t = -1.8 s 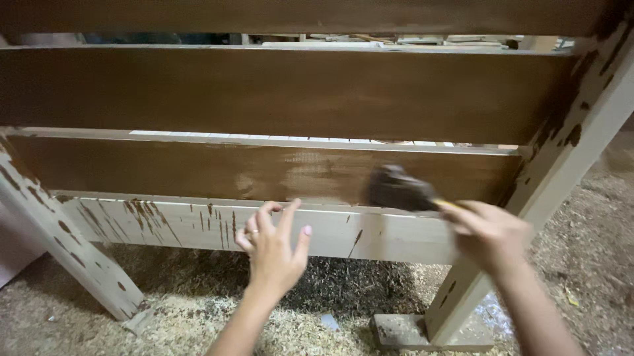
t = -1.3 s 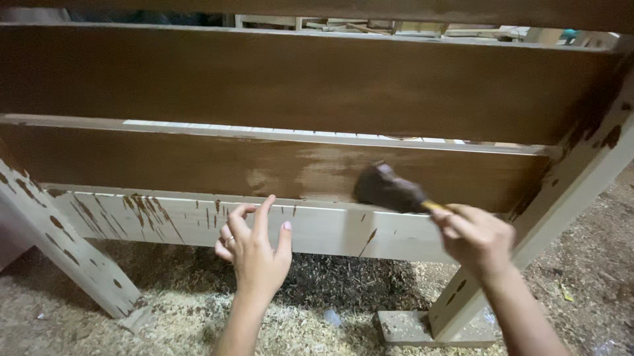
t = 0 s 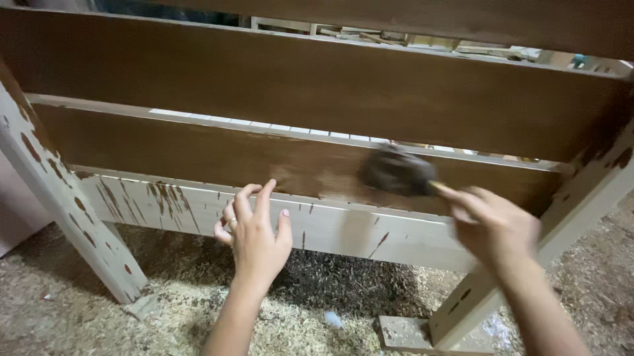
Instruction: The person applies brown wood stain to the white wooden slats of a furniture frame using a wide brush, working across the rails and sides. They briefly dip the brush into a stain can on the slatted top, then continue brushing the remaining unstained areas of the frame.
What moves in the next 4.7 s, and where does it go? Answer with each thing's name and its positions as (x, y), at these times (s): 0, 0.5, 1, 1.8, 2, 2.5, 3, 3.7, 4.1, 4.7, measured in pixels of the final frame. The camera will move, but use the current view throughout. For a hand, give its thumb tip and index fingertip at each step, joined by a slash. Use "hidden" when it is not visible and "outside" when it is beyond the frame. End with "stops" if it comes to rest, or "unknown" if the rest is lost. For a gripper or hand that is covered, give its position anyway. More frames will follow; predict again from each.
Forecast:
cloth-wrapped brush with yellow handle: (404, 174) (322, 164) (292, 161) (317, 162) (294, 156) (392, 198) (360, 191) (332, 187) (435, 210) (286, 186)
left hand: (285, 216)/(273, 186) (277, 215)/(267, 187) (264, 212)/(253, 185) (232, 210)/(219, 187) (233, 210)/(220, 187) (247, 211)/(237, 190) (237, 207)/(227, 188) (231, 204)/(222, 186) (243, 207)/(233, 189) (242, 205)/(232, 186)
right hand: (449, 196)/(439, 193) (376, 189)/(363, 181) (339, 183)/(346, 181) (345, 181)/(350, 179) (328, 182)/(325, 172) (424, 219)/(423, 217) (396, 225)/(391, 216) (378, 204)/(371, 201) (470, 236)/(480, 237) (319, 204)/(318, 202)

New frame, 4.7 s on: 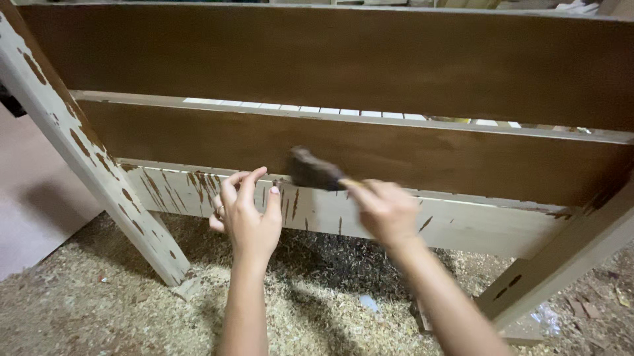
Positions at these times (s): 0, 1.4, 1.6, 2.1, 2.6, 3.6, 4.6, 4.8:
cloth-wrapped brush with yellow handle: (319, 172) (467, 195) (497, 200) (359, 147) (579, 178) (528, 204) (578, 189) (560, 180)
left hand: (277, 192)/(266, 173) (275, 195)/(266, 177) (281, 197)/(273, 179) (316, 203)/(310, 183) (311, 206)/(306, 185) (327, 214)/(322, 193) (324, 211)/(319, 189) (325, 217)/(322, 195)
right hand: (354, 189)/(352, 187) (515, 213)/(522, 220) (548, 225)/(555, 233) (409, 177)/(409, 179) (590, 223)/(587, 233) (497, 233)/(491, 240) (534, 210)/(542, 213) (499, 196)/(510, 201)

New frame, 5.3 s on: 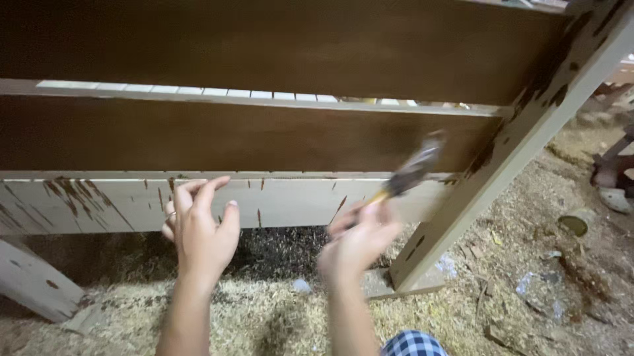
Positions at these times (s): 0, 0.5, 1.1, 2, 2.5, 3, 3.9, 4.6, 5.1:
cloth-wrapped brush with yellow handle: (413, 169) (434, 147) (235, 158) (446, 157) (454, 155) (233, 125) (337, 137) (97, 153) (214, 150)
left hand: (234, 209)/(226, 184) (240, 208)/(231, 184) (146, 198)/(131, 177) (173, 195)/(159, 171) (181, 195)/(168, 173) (160, 199)/(145, 178) (101, 211)/(84, 193) (94, 216)/(73, 199) (104, 208)/(88, 190)
right hand: (374, 206)/(381, 202) (396, 170)/(407, 173) (222, 214)/(232, 204) (490, 182)/(494, 183) (495, 182)/(500, 188) (295, 149)/(275, 137) (385, 167)/(378, 154) (152, 170)/(137, 162) (280, 161)/(250, 154)

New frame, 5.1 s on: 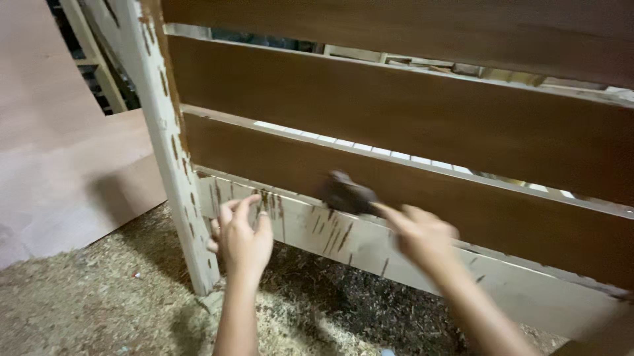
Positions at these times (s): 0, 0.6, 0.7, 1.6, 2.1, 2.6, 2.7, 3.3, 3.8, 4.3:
cloth-wrapped brush with yellow handle: (350, 196) outside outside outside (618, 292) (382, 218) (346, 213) (512, 220) (290, 161) (219, 145)
left hand: (266, 217)/(260, 201) (309, 227)/(306, 209) (311, 228)/(308, 210) (354, 255)/(356, 236) (336, 248)/(337, 226) (280, 223)/(278, 204) (269, 219)/(265, 200) (279, 219)/(275, 201) (245, 215)/(239, 197) (224, 221)/(212, 203)
right hand: (404, 220)/(379, 207) outside outside outside (574, 312)/(568, 314) (347, 254)/(356, 251) (326, 253)/(333, 250) (571, 257)/(576, 260) (324, 183)/(315, 171) (245, 158)/(250, 159)

